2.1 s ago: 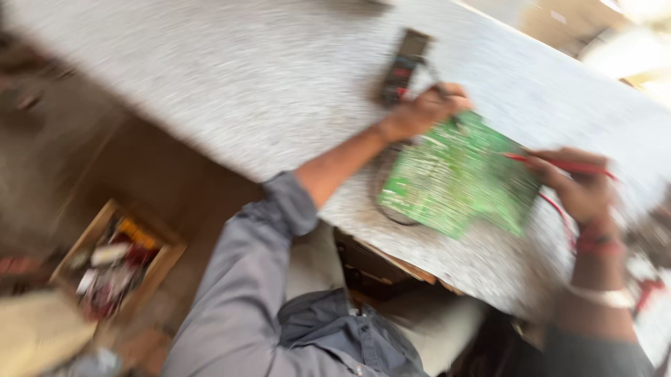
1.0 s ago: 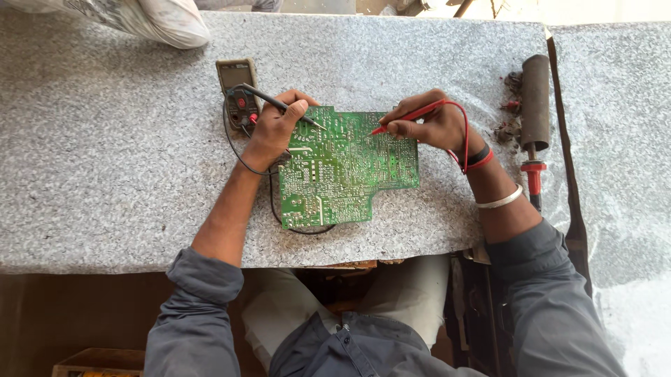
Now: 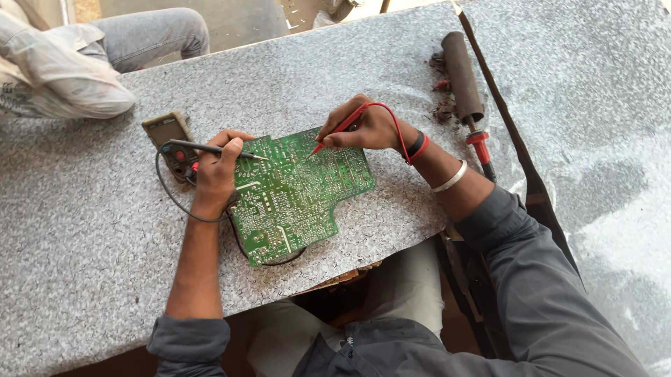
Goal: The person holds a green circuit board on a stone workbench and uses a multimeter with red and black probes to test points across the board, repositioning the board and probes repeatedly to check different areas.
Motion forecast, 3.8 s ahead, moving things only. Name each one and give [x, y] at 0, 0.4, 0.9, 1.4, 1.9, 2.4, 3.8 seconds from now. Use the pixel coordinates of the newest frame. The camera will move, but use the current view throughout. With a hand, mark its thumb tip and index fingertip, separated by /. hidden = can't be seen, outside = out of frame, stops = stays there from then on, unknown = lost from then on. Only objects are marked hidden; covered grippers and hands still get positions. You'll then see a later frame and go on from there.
green circuit board: [295, 191] [298, 192] [301, 187] [300, 182] [302, 182] stops
red multimeter probe: [342, 126] [340, 130] [343, 125] [347, 127] [345, 135] [334, 153] [345, 157]
black multimeter probe: [213, 150] [216, 148] [219, 148] [226, 148] [234, 150] [241, 148] [244, 147]
right hand: [328, 145]/[322, 139] [327, 149]/[322, 145] [328, 144]/[323, 137] [330, 144]/[328, 138] [328, 152]/[327, 146] [323, 162]/[316, 155] [331, 165]/[326, 162]

